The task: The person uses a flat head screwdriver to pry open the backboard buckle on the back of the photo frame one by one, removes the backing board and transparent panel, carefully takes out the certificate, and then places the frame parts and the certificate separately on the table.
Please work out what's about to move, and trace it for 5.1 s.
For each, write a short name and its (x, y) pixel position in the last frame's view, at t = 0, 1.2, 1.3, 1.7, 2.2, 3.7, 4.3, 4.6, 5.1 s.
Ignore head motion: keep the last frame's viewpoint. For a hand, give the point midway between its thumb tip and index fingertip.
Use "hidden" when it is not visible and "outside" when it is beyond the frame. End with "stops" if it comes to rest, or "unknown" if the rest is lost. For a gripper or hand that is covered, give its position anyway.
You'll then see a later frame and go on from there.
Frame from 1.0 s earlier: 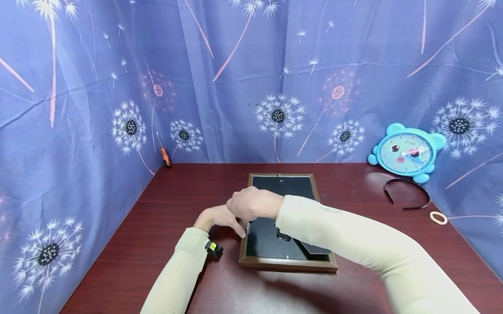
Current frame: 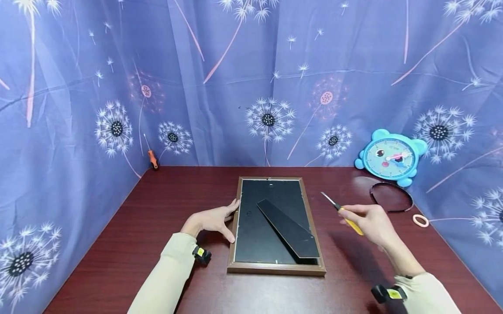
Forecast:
yellow-handled flat head screwdriver: (346, 215) (329, 217) (315, 220) (289, 231) (285, 234) (279, 224) (277, 235) (306, 220) (343, 202)
right hand: (342, 211) (332, 220) (319, 222) (292, 230) (286, 230) (283, 240) (283, 258) (283, 231) (346, 205)

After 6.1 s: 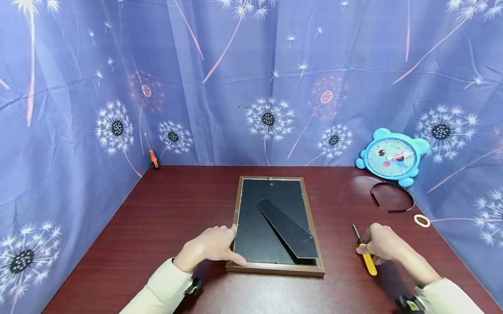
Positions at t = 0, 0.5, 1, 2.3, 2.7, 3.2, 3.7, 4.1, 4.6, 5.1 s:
yellow-handled flat head screwdriver: (365, 251) (368, 260) (371, 263) stops
brown wooden photo frame: (273, 223) (273, 223) (273, 223) (273, 244) (273, 248) stops
black backing board with stand: (273, 221) (273, 221) (273, 221) (273, 241) (273, 245) (273, 244) (273, 245) (273, 245) (275, 242) (275, 239)
left hand: (244, 246) (245, 246) (238, 225) (236, 233) (236, 236) (235, 231) (242, 227) (241, 228) (238, 217) (242, 212)
right hand: (364, 252) (367, 261) (342, 221) (313, 234) (314, 238) (310, 232) (278, 230) (273, 245) (276, 241) (275, 230)

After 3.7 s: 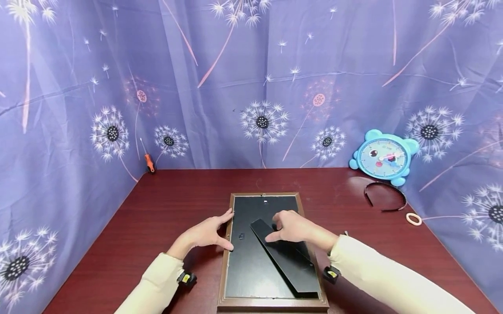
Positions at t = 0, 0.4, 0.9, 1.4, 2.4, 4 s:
black backing board with stand: (269, 246) (269, 246) (270, 243) (270, 240) (271, 239) (298, 218)
left hand: (237, 229) (237, 230) (233, 219) (238, 214) (237, 221) (238, 227)
right hand: (273, 231) (268, 245) (271, 242) (270, 231) (280, 220) (335, 212)

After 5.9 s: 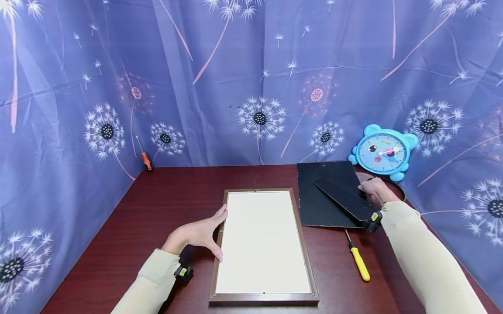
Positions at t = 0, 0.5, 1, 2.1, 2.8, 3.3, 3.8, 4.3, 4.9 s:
brown wooden photo frame: (262, 243) (262, 243) (262, 243) (262, 243) (259, 255) (261, 272) (265, 269) stops
black backing board with stand: (332, 194) (330, 187) (328, 177) (318, 179) (318, 180) stops
white paper certificate with pink border: (262, 242) (262, 242) (262, 242) (262, 242) (258, 255) (261, 271) (264, 265) stops
left hand: (229, 232) (229, 232) (228, 233) (229, 233) (226, 241) (225, 254) stops

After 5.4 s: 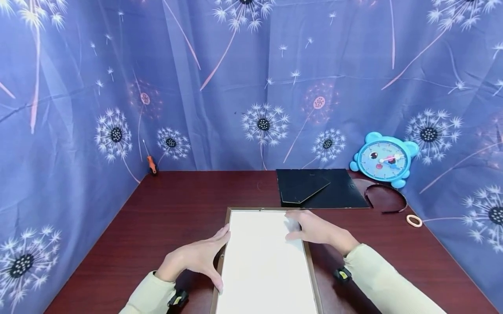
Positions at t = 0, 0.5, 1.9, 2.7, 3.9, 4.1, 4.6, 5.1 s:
white paper certificate with pink border: (266, 263) (266, 263) (270, 264) (270, 260) (276, 237) (273, 217) (262, 206) (274, 206)
left hand: (231, 258) (234, 257) (237, 262) (237, 262) (235, 256) (241, 262) (238, 257) (235, 254)
right hand: (288, 227) (289, 222) (289, 233) (294, 223) (309, 207) (309, 194) (300, 187) (299, 188)

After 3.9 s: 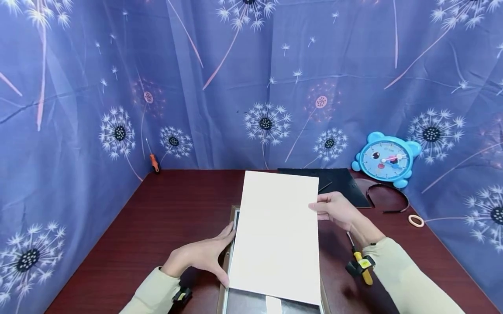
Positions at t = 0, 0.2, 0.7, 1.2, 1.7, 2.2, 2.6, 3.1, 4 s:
white paper certificate with pink border: (277, 235) (275, 215) (264, 204) (276, 204) (272, 214) (272, 239) (286, 230) (289, 170) (250, 179)
right hand: (310, 206) (311, 193) (302, 186) (300, 187) (302, 182) (295, 204) (309, 195) (304, 176) (247, 189)

